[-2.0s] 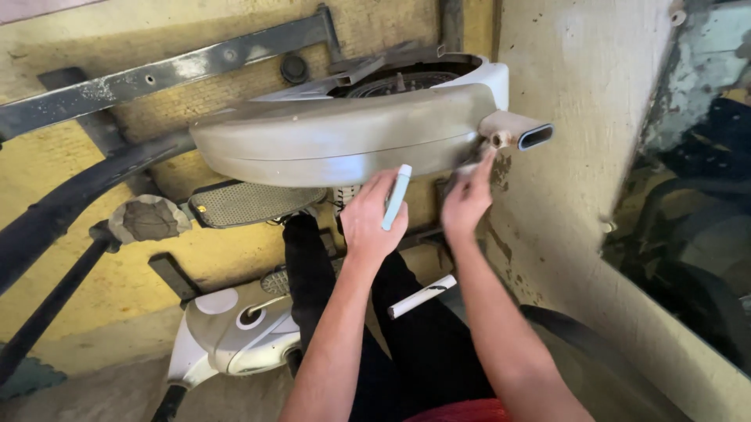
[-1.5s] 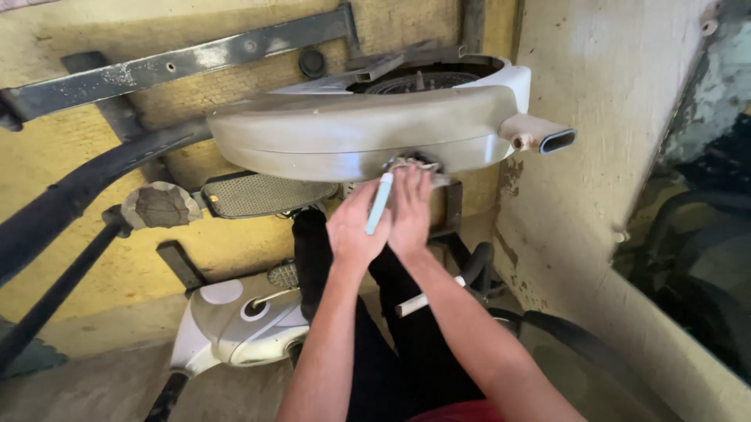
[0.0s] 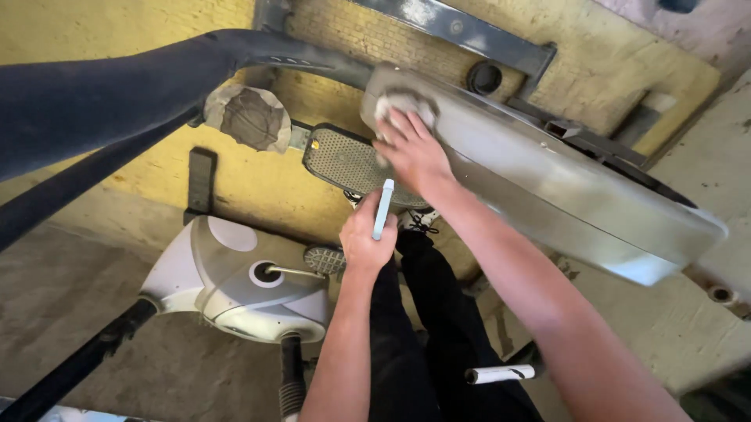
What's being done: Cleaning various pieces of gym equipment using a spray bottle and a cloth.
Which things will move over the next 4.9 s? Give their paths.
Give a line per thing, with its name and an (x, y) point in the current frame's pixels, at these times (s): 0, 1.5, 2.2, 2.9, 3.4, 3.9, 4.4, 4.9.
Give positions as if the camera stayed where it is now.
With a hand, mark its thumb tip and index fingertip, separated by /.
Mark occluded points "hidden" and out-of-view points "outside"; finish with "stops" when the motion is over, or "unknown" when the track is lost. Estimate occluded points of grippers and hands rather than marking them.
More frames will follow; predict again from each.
pale green spray bottle: (383, 215) (381, 212) (382, 220) (416, 225) (432, 240) (427, 234) stops
grey cleaning cloth: (402, 111) (412, 95) (391, 76) (482, 203) (535, 204) (518, 197) (502, 191) (514, 198)
left hand: (390, 215)/(380, 188) (387, 207)/(374, 183) (390, 215)/(373, 186) (420, 224)/(416, 201) (471, 235)/(471, 213) (467, 231)/(470, 213) stops
right hand: (398, 167)/(378, 144) (424, 141)/(396, 114) (368, 120)/(364, 89) (479, 241)/(465, 225) (533, 204)/(544, 194) (516, 190)/(524, 183) (484, 198)/(488, 179) (476, 186)/(491, 176)

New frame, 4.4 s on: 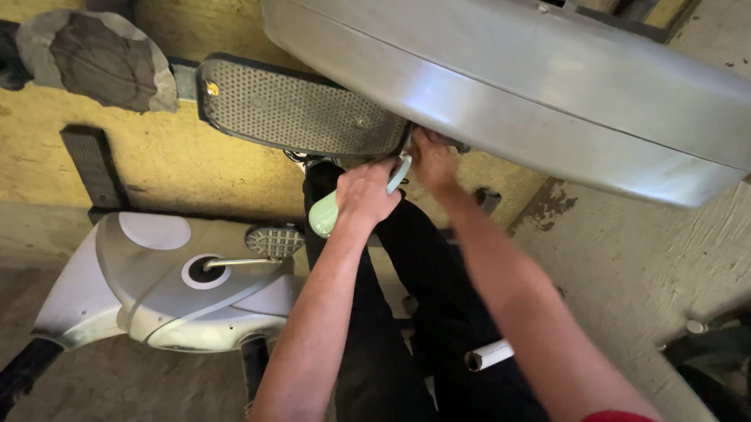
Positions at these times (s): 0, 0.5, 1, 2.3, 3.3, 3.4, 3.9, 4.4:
grey cleaning cloth: (437, 141) (452, 147) (466, 153) hidden hidden hidden hidden hidden
right hand: (417, 152)/(418, 129) (409, 140)/(424, 125) (435, 164)/(434, 149) unknown

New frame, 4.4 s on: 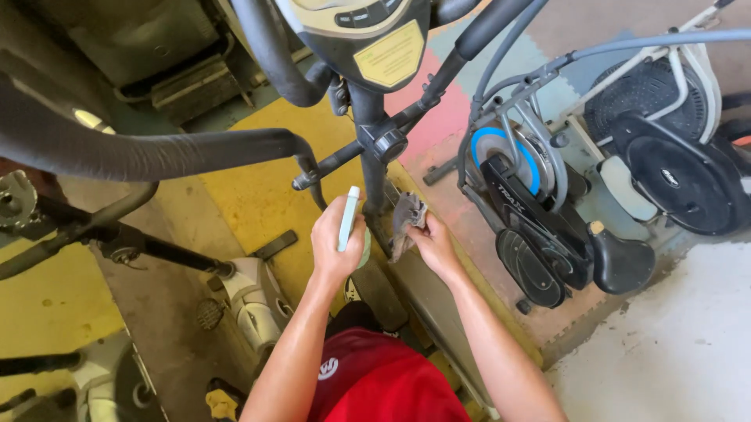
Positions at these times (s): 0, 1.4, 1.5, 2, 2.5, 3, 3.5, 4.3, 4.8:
pale green spray bottle: (351, 230) (401, 246) (404, 245) (407, 212) (371, 167) (356, 154) (356, 145) (361, 148) (370, 136)
grey cleaning cloth: (406, 219) (470, 227) (471, 226) (454, 164) (425, 52) (401, 105) (395, 45) (400, 31) outside
left hand: (357, 219)/(359, 198) (407, 237)/(414, 215) (411, 233)/(414, 212) (412, 202)/(415, 175) (379, 152)/(379, 116) (366, 144)/(375, 115) (364, 136)/(373, 112) (370, 140)/(383, 113) (380, 125)/(391, 103)
right hand: (408, 227)/(407, 215) (471, 232)/(468, 225) (472, 231)/(468, 225) (456, 172)/(452, 168) (421, 86)/(411, 49) (395, 122)/(387, 96) (402, 60)/(394, 35) (422, 51)/(409, 39) (456, 8)/(453, 1)

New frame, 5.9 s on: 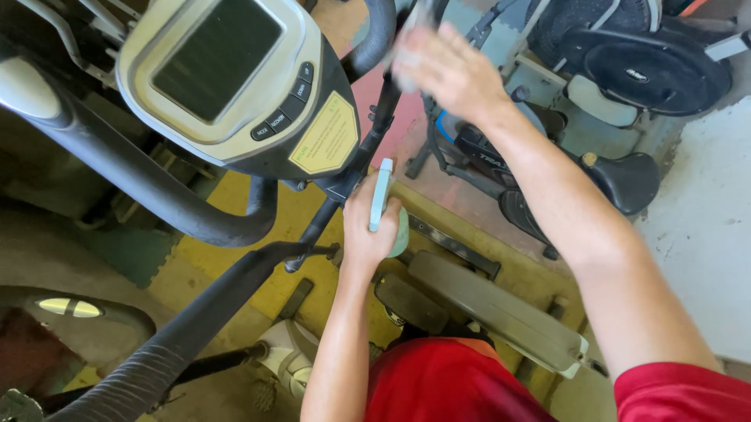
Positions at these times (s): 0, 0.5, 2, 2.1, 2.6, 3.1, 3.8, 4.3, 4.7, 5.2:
pale green spray bottle: (384, 211) (388, 217) (398, 250) (402, 253) (439, 300) (444, 328) (445, 332) (447, 334) (447, 323) (423, 287)
grey cleaning cloth: (411, 47) (400, 123) (409, 190) (429, 206) (490, 249) (500, 263) (517, 277) (551, 230) (540, 221) (496, 182)
left hand: (391, 203)/(391, 178) (395, 210)/(394, 180) (403, 243)/(400, 209) (408, 246)/(404, 213) (442, 292)/(440, 260) (449, 320)/(449, 286) (451, 325)/(454, 293) (454, 326)/(457, 295) (455, 315)/(458, 282) (430, 278)/(426, 240)
right hand: (426, 79)/(397, 74) (412, 130)/(414, 95) (423, 187)/(407, 172) (438, 200)/(422, 186) (493, 238)/(483, 223) (505, 257)/(495, 240) (525, 274)/(516, 255) (561, 240)/(564, 217) (554, 225)/(555, 200) (508, 180)/(506, 157)

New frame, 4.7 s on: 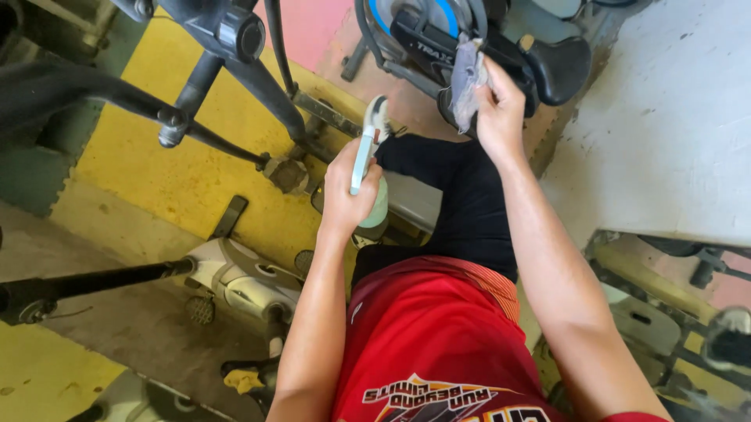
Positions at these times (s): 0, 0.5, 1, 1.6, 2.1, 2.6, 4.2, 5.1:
pale green spray bottle: (365, 178) (338, 136) (355, 26) outside outside outside outside outside
grey cleaning cloth: (466, 82) (424, 39) outside outside outside outside hidden outside
left hand: (373, 169)/(377, 134) (344, 124)/(340, 83) (360, 18)/outside outside outside outside outside outside
right hand: (479, 86)/(481, 55) (435, 36)/(434, 7) outside outside outside outside unknown

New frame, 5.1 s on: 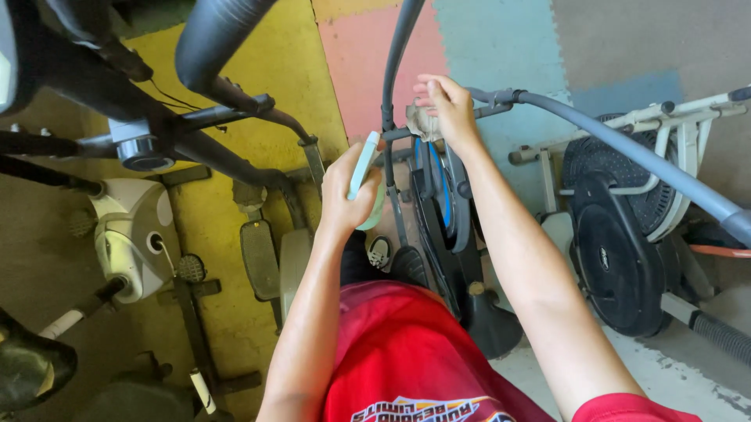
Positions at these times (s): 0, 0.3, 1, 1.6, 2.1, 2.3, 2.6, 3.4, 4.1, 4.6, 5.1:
pale green spray bottle: (365, 181) (378, 179) (395, 187) (427, 146) (419, 162) (416, 164) (418, 160) (414, 170) (399, 165) (412, 164) (406, 164)
grey cleaning cloth: (421, 120) (422, 116) (453, 134) (518, 37) (479, 27) (472, 34) (445, 75) (440, 84) (472, 43) (428, 90) (498, 43)
left hand: (372, 174)/(379, 147) (385, 176)/(391, 150) (402, 188)/(408, 163) (435, 144)/(447, 121) (426, 162)/(443, 123) (422, 164)/(436, 124) (425, 161)/(438, 121) (422, 171)/(431, 139) (409, 165)/(418, 134) (420, 164)/(426, 130) (416, 164)/(422, 136)
right hand: (433, 82)/(420, 78) (433, 112)/(430, 105) (459, 136)/(458, 126) (526, 57)/(525, 33) (460, 33)/(487, 2) (455, 45)/(481, 27) (434, 78)/(454, 63) (429, 90)/(448, 78) (459, 56)/(479, 28) (423, 103)/(431, 87) (476, 56)/(476, 51)

